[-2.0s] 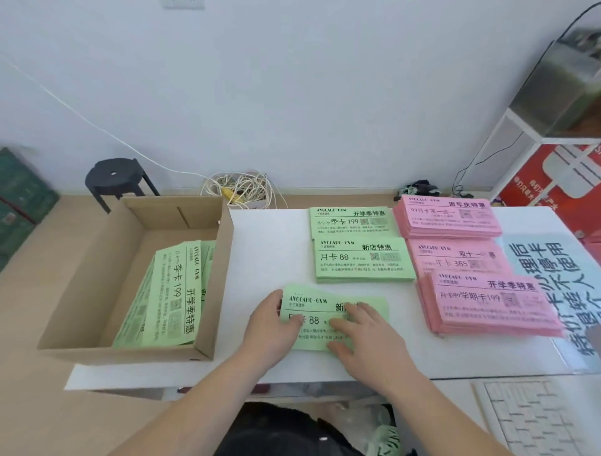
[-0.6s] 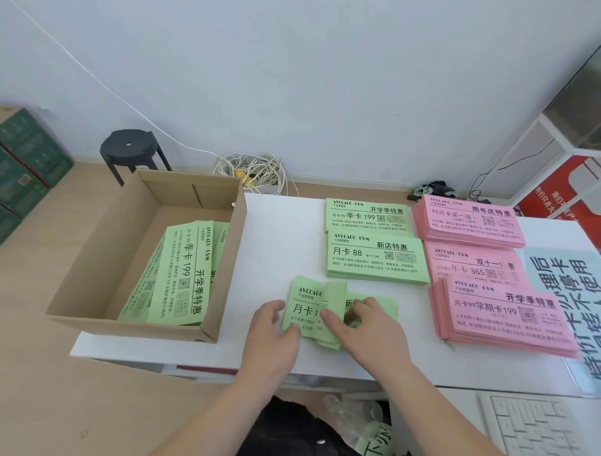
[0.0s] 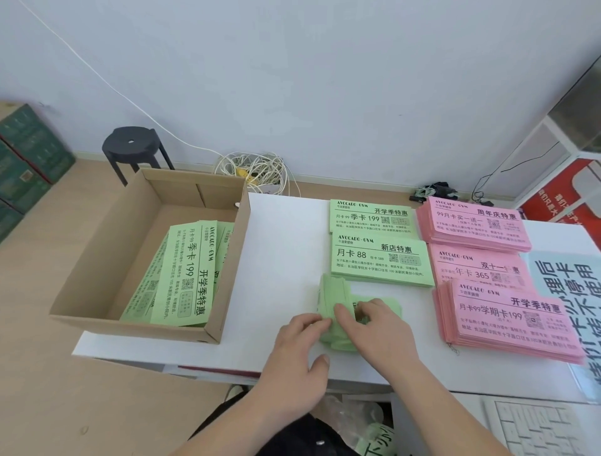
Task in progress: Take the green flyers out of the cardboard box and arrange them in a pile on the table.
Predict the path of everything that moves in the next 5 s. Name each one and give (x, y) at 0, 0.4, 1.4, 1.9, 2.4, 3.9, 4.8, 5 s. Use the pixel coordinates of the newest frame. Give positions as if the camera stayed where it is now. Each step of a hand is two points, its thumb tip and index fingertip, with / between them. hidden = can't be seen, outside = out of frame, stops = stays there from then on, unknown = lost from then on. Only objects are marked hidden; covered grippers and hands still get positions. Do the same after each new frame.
left hand: (324, 355)/(332, 317) (327, 379)/(350, 329) (314, 350)/(323, 321) (311, 352)/(331, 327) (333, 323)/(329, 305) (328, 290)/(312, 279) (292, 317)/(297, 290) (299, 318)/(302, 288)
right hand: (341, 306)/(358, 330) (342, 309)/(358, 331) (344, 304)/(361, 331) (347, 307)/(363, 331) (345, 302)/(361, 328) (333, 328)/(332, 324) (389, 322)/(395, 296) (385, 322)/(387, 300)

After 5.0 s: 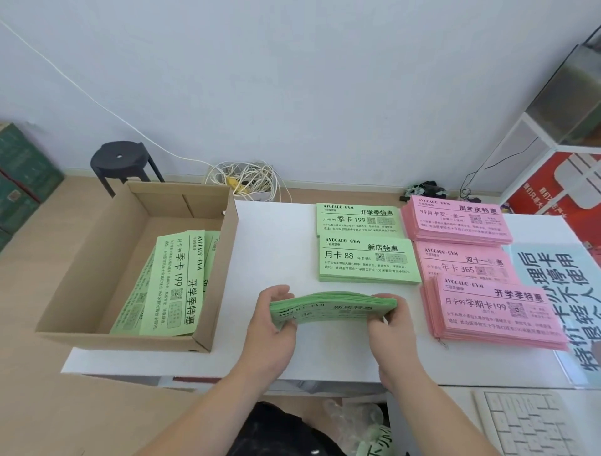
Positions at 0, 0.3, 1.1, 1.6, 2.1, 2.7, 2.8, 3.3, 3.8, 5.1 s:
bunch of green 88 flyers: (332, 307) (334, 302) (366, 243) (366, 248) (365, 252) (365, 252) (364, 253) (364, 257) (364, 255) (361, 206)
stack of green 88 flyers: (369, 260) (369, 260) (369, 260) (369, 260) (369, 260) (365, 253) (364, 254) (363, 257) (364, 256) (361, 208)
stack of green 199 flyers: (360, 221) (360, 221) (360, 221) (360, 221) (360, 221) (360, 220) (360, 220) (359, 220) (348, 212) (281, 241)
left hand: (289, 321)/(290, 291) (283, 317)/(290, 300) (329, 243)/(333, 229) (347, 271)/(331, 222) (349, 276)/(332, 226) (334, 229)/(332, 198) (333, 230)/(333, 199) (332, 229)/(329, 204) (320, 208)/(327, 199) (249, 254)/(253, 235)
right hand: (374, 320)/(374, 298) (379, 312)/(374, 299) (408, 247)/(402, 240) (376, 280)/(402, 236) (378, 280)/(402, 234) (354, 274)/(347, 218) (353, 273)/(346, 221) (354, 285)/(347, 233) (355, 275)/(345, 223) (346, 239)/(339, 181)

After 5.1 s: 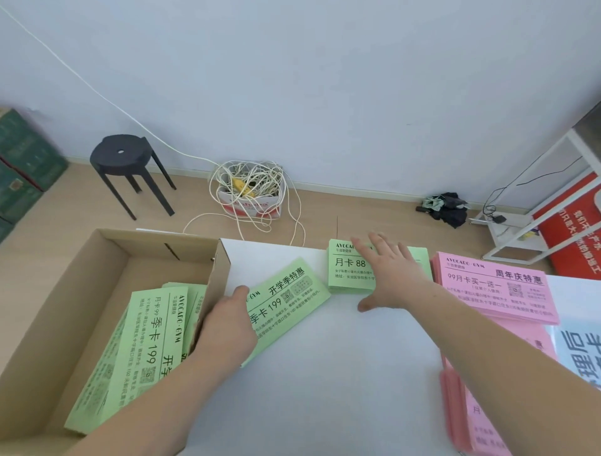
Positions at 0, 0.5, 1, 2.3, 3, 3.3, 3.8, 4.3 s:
stack of green 199 flyers: (279, 306) (359, 344) (364, 339) (384, 329) stops
bunch of green 88 flyers: (99, 381) (99, 381) (99, 381) (99, 381) (99, 381) (99, 381) (99, 381) (109, 367)
bunch of green 199 flyers: (146, 353) (146, 353) (146, 353) (146, 353) (146, 353) (146, 353) (146, 353) (145, 379)
left hand: (240, 322)/(246, 294) (323, 335)/(325, 291) (328, 366)/(323, 321) (341, 346)/(347, 326) (335, 368)/(339, 340) (287, 359)/(298, 334) (85, 349)/(106, 325) (136, 291)/(163, 275)
right hand: (357, 308)/(354, 233) (352, 396)/(341, 323) (369, 378)/(369, 327) (392, 354)/(380, 326) (362, 367)/(365, 340) (307, 344)/(308, 323) (156, 301)/(150, 286) (123, 333)/(146, 276)

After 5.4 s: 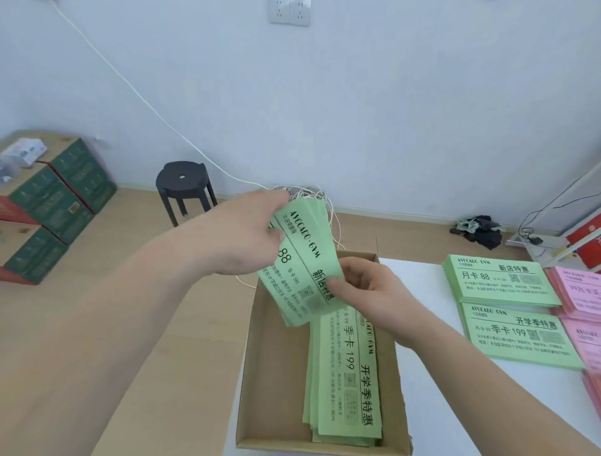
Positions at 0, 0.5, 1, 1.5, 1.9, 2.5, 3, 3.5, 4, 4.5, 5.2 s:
bunch of green 88 flyers: (299, 262) (477, 333) (481, 391) (485, 397) (491, 397) (490, 392) (505, 389) (511, 394) (490, 393) (505, 381) (496, 392)
left hand: (280, 230)/(297, 226) (445, 316)/(453, 304) (459, 409)/(448, 379) (461, 439)/(457, 402) (500, 448)/(492, 404) (454, 417)/(451, 387) (512, 447)/(521, 414) (452, 387)/(440, 371) (460, 395)/(474, 364) (461, 395)/(469, 386) (456, 403)/(459, 387)
right hand: (332, 279)/(321, 271) (505, 324)/(484, 295) (500, 414)/(487, 385) (501, 408)/(505, 417) (503, 399)/(535, 429) (512, 398)/(558, 433) (515, 397)/(541, 432) (530, 403)/(554, 433) (509, 421)/(492, 384) (574, 400)/(577, 375) (567, 416)/(570, 372)

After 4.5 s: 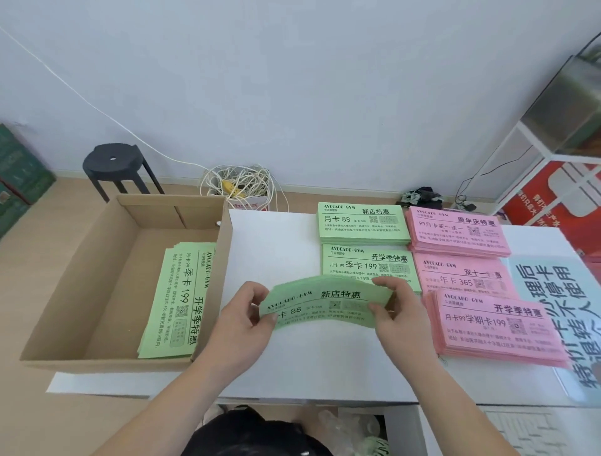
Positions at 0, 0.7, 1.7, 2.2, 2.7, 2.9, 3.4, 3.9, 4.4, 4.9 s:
bunch of green 88 flyers: (326, 302) (326, 316) (363, 218) (358, 222) (359, 223) (365, 218) stops
bunch of green 199 flyers: (180, 300) (180, 300) (180, 300) (180, 300) (180, 300) (180, 300) (180, 300) (180, 300) (180, 300) (197, 309)
left hand: (271, 313)/(271, 302) (277, 324)/(278, 309) (327, 207)/(327, 197) (342, 230)/(328, 197) (341, 230)/(328, 202) (359, 217)/(348, 189) (400, 235)/(400, 211) (365, 228)/(368, 205) (146, 233)/(157, 219) (176, 268)/(182, 245)
right hand: (376, 310)/(373, 287) (374, 327)/(377, 288) (402, 204)/(403, 188) (356, 230)/(352, 181) (351, 238)/(343, 185) (395, 230)/(395, 171) (435, 251)/(424, 192) (395, 226)/(393, 182) (214, 228)/(211, 214) (199, 253)/(195, 232)

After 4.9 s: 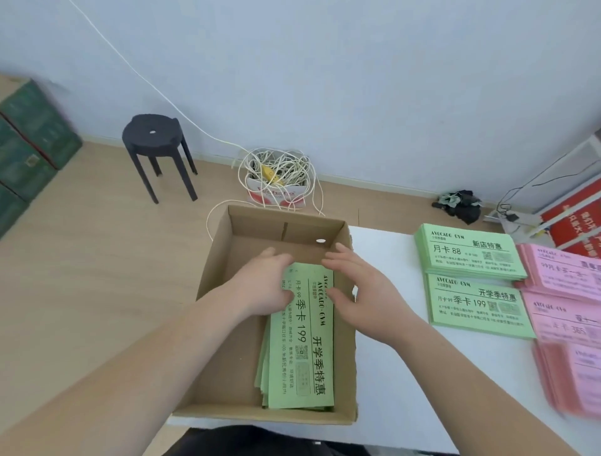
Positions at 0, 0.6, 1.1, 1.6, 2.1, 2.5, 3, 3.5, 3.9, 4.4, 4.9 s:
bunch of green 199 flyers: (300, 336) (302, 340) (298, 352) (292, 326) (442, 305) (475, 399) (477, 408) (474, 410) (468, 403) (481, 404) (478, 407)
left hand: (292, 295)/(290, 267) (287, 290)/(305, 277) (275, 318)/(287, 319) (281, 280)/(292, 279) (373, 265)/(389, 265) (424, 376)/(421, 395) (440, 440)/(439, 384) (415, 417)/(418, 388) (419, 400)/(398, 365) (467, 416)/(455, 390) (421, 402)/(419, 384)
right hand: (331, 289)/(323, 262) (322, 283)/(313, 257) (316, 316)/(306, 294) (310, 285)/(312, 280) (461, 276)/(441, 257) (496, 381)/(481, 351) (479, 412)/(459, 386) (467, 402)/(458, 394) (468, 397)/(465, 400) (488, 402)/(493, 433) outside/(451, 398)

